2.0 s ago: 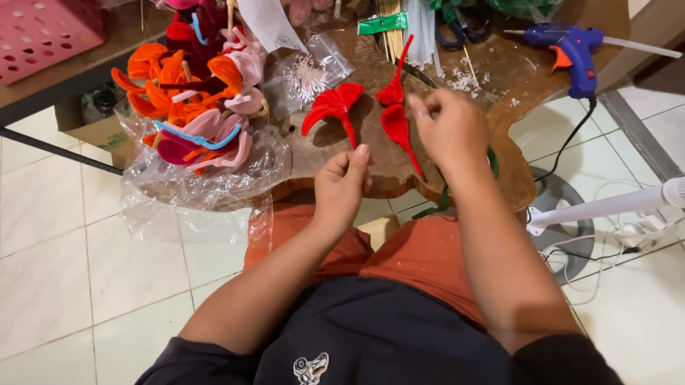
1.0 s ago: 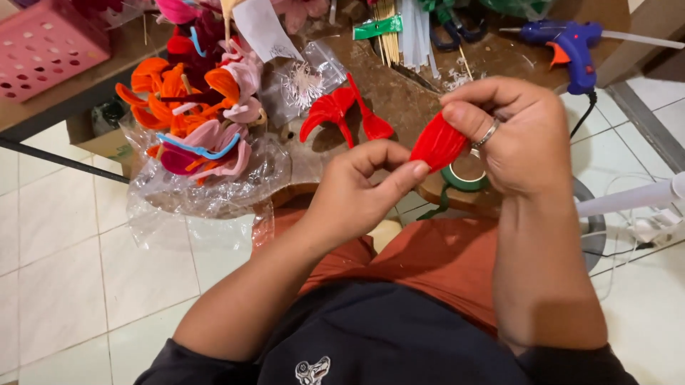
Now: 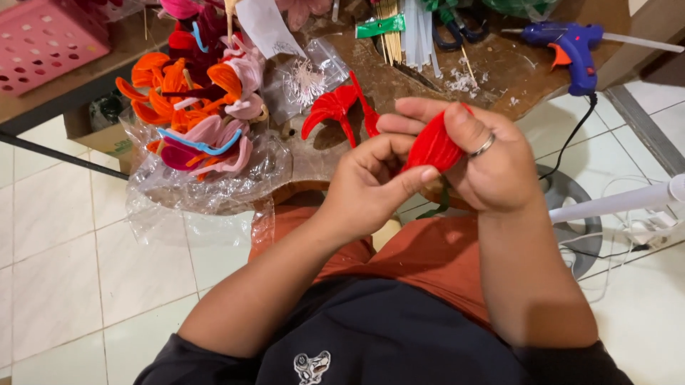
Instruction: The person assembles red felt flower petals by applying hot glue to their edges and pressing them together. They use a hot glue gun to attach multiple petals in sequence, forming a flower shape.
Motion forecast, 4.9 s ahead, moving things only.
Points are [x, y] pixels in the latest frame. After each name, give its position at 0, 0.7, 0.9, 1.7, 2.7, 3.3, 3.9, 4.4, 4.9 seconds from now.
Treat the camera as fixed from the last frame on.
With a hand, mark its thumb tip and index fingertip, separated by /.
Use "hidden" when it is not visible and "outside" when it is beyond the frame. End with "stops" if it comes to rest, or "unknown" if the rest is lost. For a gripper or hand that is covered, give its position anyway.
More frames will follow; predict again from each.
red felt petal with stem: [437, 144] [429, 125] [428, 131] [419, 138] [422, 146] [453, 152] [454, 144] [443, 148] [432, 141]
left hand: [432, 173]/[429, 160] [416, 161]/[415, 147] [421, 160]/[417, 144] [421, 148]/[419, 135] [427, 140]/[427, 116] [430, 175]/[445, 172] [431, 173]/[441, 196] [431, 176]/[443, 195] [417, 174]/[415, 155]
right hand: [453, 111]/[405, 107] [423, 149]/[423, 141] [424, 156]/[427, 150] [427, 158]/[438, 156] [418, 169]/[422, 176] [443, 155]/[464, 106] [427, 149]/[420, 126] [458, 126]/[447, 111] [523, 126]/[478, 110]

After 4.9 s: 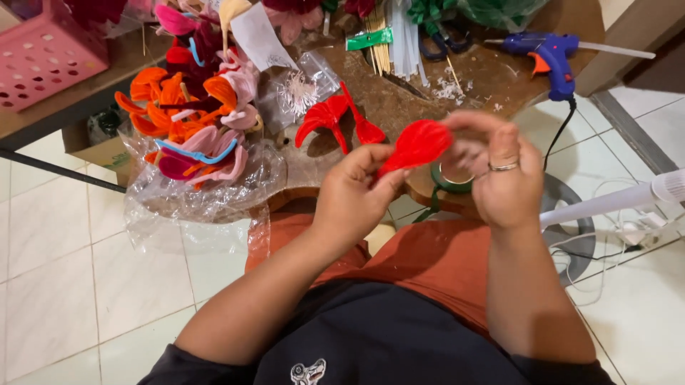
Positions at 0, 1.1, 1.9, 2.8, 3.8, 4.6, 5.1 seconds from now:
red felt petal with stem: [418, 144] [445, 187] [430, 161] [368, 107] stops
red felt flower of joined petals: [323, 118] [323, 118] [323, 118] [286, 80] [393, 118] stops
blue hot glue gun: [549, 55] [549, 55] [549, 55] [565, 56] [512, 179] stops
left hand: [405, 177]/[403, 158] [408, 194]/[414, 185] [357, 179]/[362, 160] [300, 96]/[310, 118] [381, 149]/[397, 164] stops
right hand: [500, 128]/[460, 114] [462, 173]/[449, 170] [439, 138]/[429, 144] [579, 89]/[577, 89] [512, 218]/[516, 168] [518, 213]/[513, 174] [514, 213]/[519, 171]

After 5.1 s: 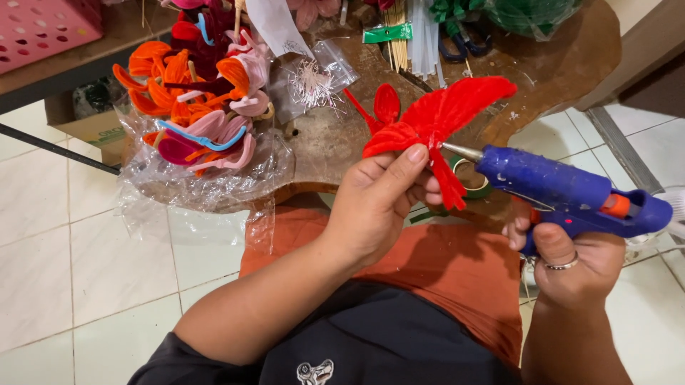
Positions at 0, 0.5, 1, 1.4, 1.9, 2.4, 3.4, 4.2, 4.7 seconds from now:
red felt flower of joined petals: [437, 120] [441, 119] [440, 121] [441, 123] [441, 126] [441, 126] [445, 127] [445, 118] [376, 108]
blue hot glue gun: [562, 195] [577, 193] [580, 193] [587, 191] [597, 188] [587, 188] [592, 195] [552, 209] [560, 97]
left hand: [419, 154]/[435, 170] [422, 153]/[437, 172] [423, 155]/[437, 170] [423, 157]/[436, 176] [423, 160]/[435, 178] [424, 160]/[436, 178] [428, 160]/[442, 179] [424, 161]/[438, 169] [367, 151]/[374, 152]
right hand: [544, 226]/[548, 184] [549, 223]/[573, 185] [546, 218]/[576, 188] [550, 215]/[582, 184] [555, 214]/[580, 192] [548, 213]/[570, 183] [581, 225]/[572, 185] [541, 234]/[570, 206] [563, 110]/[562, 109]

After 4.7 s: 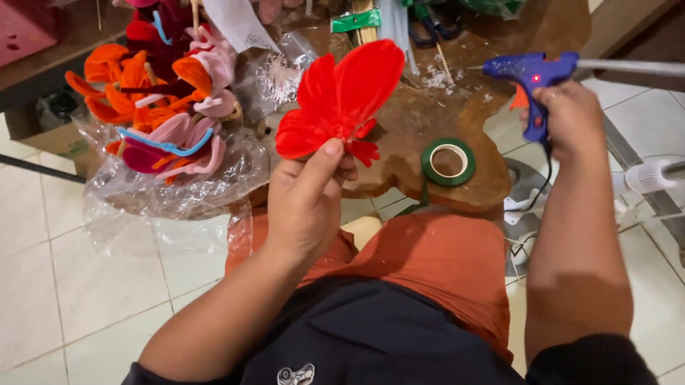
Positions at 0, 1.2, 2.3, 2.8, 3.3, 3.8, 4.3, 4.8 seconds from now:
red felt flower of joined petals: [337, 103] [327, 97] [325, 90] [333, 93] [342, 82] [354, 80] [359, 72] [361, 73]
blue hot glue gun: [534, 78] [530, 61] stops
left hand: [335, 147]/[343, 148] [324, 140]/[327, 147] [323, 138]/[328, 143] [329, 136]/[328, 138] [350, 133]/[351, 133] [363, 133]/[367, 140] [364, 130]/[370, 129] [363, 131]/[366, 132]
right hand: [539, 90]/[538, 89] [411, 89]/[406, 82] [379, 79]/[389, 53] [367, 82]/[378, 58] [444, 132]/[422, 130] [443, 128]/[408, 118] [442, 127]/[415, 114] [445, 132]/[423, 113]

